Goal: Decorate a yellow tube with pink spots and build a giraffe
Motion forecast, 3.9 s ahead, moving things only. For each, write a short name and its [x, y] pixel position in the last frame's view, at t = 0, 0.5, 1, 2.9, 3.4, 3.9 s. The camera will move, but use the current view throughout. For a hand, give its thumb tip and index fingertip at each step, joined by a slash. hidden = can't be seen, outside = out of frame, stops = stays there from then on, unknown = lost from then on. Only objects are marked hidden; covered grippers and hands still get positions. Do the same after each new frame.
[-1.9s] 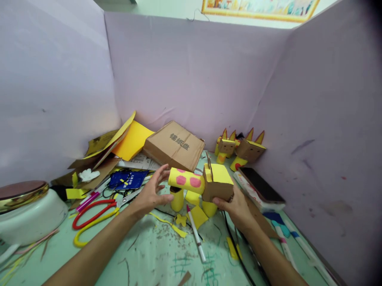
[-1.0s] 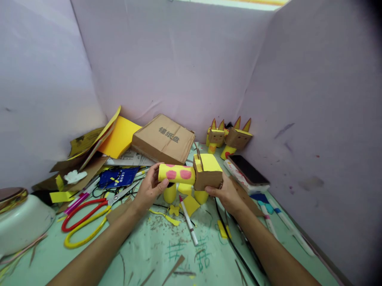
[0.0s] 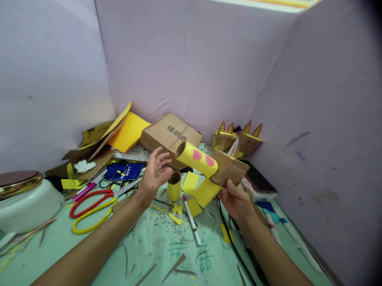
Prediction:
cardboard giraffe with pink-spotted tube body and box head: [215, 168] [211, 175] [207, 176] [211, 180] [212, 172] [201, 172]
left hand: [171, 166]/[162, 148] [206, 171]/[194, 142] [206, 168]/[203, 160] [187, 154]/[184, 162] [172, 141]/[174, 146] unknown
right hand: [227, 178]/[222, 164] [228, 174]/[208, 173] [222, 181]/[209, 173] [212, 193]/[218, 168] [220, 182]/[219, 170] [211, 183]/[213, 165]

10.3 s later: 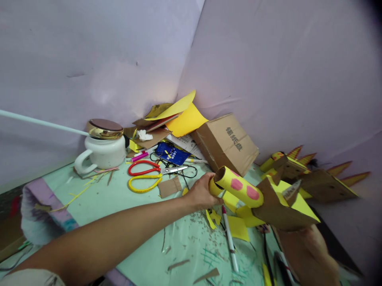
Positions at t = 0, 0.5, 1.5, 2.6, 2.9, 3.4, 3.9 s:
cardboard giraffe with pink-spotted tube body and box head: hidden [263, 198] [263, 198] [263, 198] [263, 195] [292, 210] [274, 213]
short yellow cardboard tube: [216, 188] [217, 188] [223, 192] [223, 196] [223, 196] [223, 196] hidden
left hand: [224, 204]/[220, 179] [223, 202]/[220, 179] [230, 199]/[219, 164] [222, 172]/[212, 153] [232, 175]/[228, 152] [255, 171]/[239, 159] [244, 163]/[233, 181]

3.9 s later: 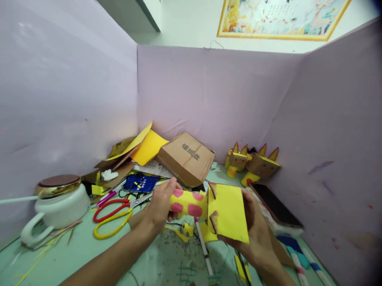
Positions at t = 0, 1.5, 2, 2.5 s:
cardboard giraffe with pink-spotted tube body and box head: [208, 207] [215, 206] stops
left hand: [179, 177]/[180, 193] [182, 179]/[188, 185] [184, 214]/[194, 187] [181, 213]/[195, 190]
right hand: [217, 233]/[234, 191] [225, 223]/[238, 185] stops

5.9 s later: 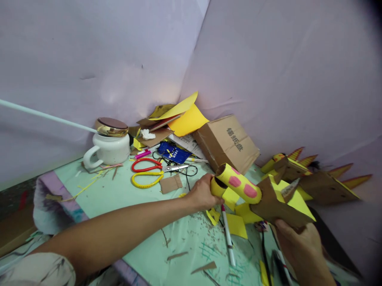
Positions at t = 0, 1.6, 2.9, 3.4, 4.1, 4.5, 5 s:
left hand: [224, 204]/[219, 183] [224, 186]/[214, 162] [200, 169]/[197, 165] [201, 168]/[199, 166] [203, 173]/[200, 168] [207, 172]/[201, 166] [228, 187]/[216, 160]

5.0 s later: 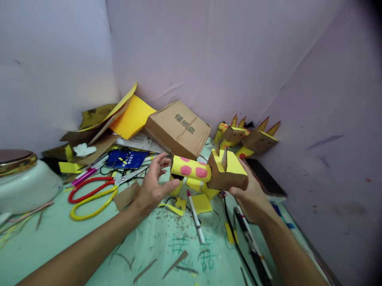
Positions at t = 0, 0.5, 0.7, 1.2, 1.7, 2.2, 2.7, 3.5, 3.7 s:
left hand: [177, 179]/[165, 155] [177, 167]/[179, 151] [178, 167]/[186, 162] [182, 171]/[188, 165] [184, 175]/[187, 156] [163, 160]/[161, 144] [179, 168]/[178, 154] [174, 163]/[175, 152] [175, 164]/[179, 156]
right hand: [231, 187]/[232, 157] [217, 186]/[219, 168] [219, 186]/[220, 167] [216, 185]/[219, 168] [216, 185]/[220, 168] [217, 185]/[221, 164] stops

